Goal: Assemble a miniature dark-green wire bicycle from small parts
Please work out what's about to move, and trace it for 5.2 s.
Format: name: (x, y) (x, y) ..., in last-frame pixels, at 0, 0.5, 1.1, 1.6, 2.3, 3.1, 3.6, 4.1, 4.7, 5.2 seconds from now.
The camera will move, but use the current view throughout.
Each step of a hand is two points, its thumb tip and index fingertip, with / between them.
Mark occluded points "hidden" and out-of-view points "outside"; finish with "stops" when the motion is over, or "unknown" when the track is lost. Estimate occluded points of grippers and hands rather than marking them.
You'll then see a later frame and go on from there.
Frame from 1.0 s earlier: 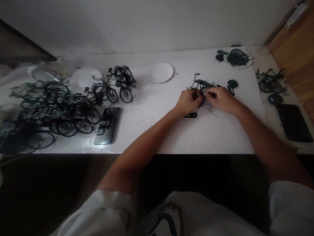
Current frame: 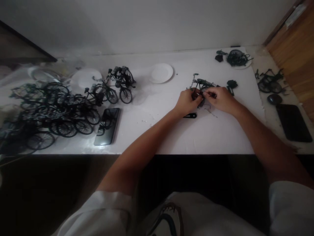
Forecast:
right hand: (201, 94)/(203, 98) (201, 95)/(203, 99) (202, 96)/(204, 99) (202, 95)/(204, 101) (202, 96)/(206, 101) (203, 96)/(208, 102) (202, 96)/(210, 102) (202, 97)/(211, 102) (202, 97)/(210, 102) (202, 93)/(207, 99)

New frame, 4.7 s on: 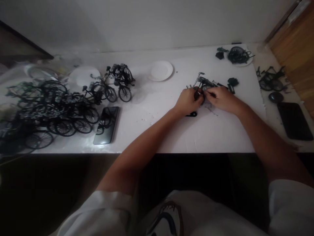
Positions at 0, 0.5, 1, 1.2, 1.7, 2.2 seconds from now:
miniature dark-green bicycle frame: (202, 87) (202, 85) (200, 82) (199, 81) (198, 84) (198, 84)
left hand: (201, 96)/(201, 99) (201, 93)/(202, 93) (201, 88)/(202, 87) (201, 86)/(202, 87) (201, 85)/(202, 89) (202, 81)/(203, 89)
right hand: (202, 95)/(211, 100) (203, 91)/(208, 97) (204, 86)/(206, 87) (204, 86)/(206, 89) (205, 86)/(207, 90) (204, 87)/(207, 90)

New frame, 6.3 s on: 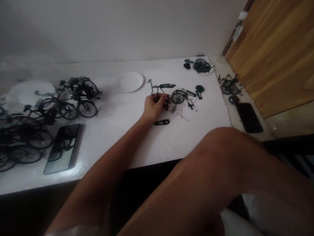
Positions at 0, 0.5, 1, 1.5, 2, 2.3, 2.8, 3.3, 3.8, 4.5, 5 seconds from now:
miniature dark-green bicycle frame: (161, 94) (160, 93) (162, 92) (159, 91) (158, 88) (160, 88) (161, 91) (152, 86) (144, 82) (147, 84) (149, 83)
left hand: (165, 94)/(166, 98) (166, 93)/(166, 97) (165, 91)/(167, 96) (162, 90)/(165, 95) (163, 88)/(165, 94) (166, 89)/(167, 94) (169, 94)/(170, 94) (161, 87)/(161, 90) (153, 84)/(154, 86) (155, 85)/(155, 87) (156, 87)/(157, 88)

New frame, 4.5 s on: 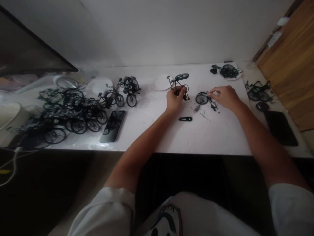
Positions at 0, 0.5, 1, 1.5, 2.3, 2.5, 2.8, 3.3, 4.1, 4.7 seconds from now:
miniature dark-green bicycle frame: (179, 85) (180, 85) (182, 87) (187, 88) (192, 92) (192, 91) (192, 91) (192, 91) (187, 89) (188, 88)
small dark chain guard: (185, 119) (185, 119) (186, 112) (195, 95) (196, 97) (196, 96) (196, 96) (195, 97) (190, 94) (191, 94)
left hand: (186, 87)/(185, 88) (186, 88)/(186, 90) (189, 89)/(188, 91) (194, 91)/(193, 91) (197, 93)/(197, 98) (201, 100)/(199, 97) (200, 101)/(200, 95) (200, 102)/(199, 96) (195, 98)/(192, 93) (196, 98)/(194, 93)
right hand: (206, 94)/(210, 95) (191, 118)/(192, 112) (191, 113)/(190, 114) (198, 96)/(195, 95) (197, 97)/(196, 94) (198, 96)/(196, 94) (199, 94)/(197, 93) (198, 95)/(198, 94) (208, 108)/(208, 108) (207, 109)/(208, 108)

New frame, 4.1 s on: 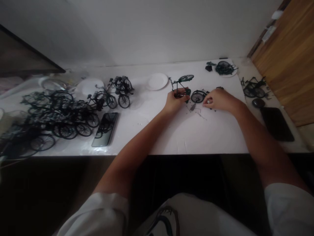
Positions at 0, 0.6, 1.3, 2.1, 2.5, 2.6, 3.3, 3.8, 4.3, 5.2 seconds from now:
miniature dark-green bicycle frame: (181, 87) (182, 86) (182, 87) (184, 89) (187, 91) stops
small dark chain guard: (184, 93) (186, 93) (186, 93) (187, 95) (187, 97) stops
left hand: (190, 96)/(187, 91) (191, 97)/(189, 91) (191, 97)/(189, 91) (193, 99)/(190, 93) (195, 100)/(194, 95) stops
right hand: (204, 107)/(204, 106) (203, 107)/(204, 107) (206, 106)/(205, 107) (201, 104)/(201, 103) (196, 99)/(196, 98) stops

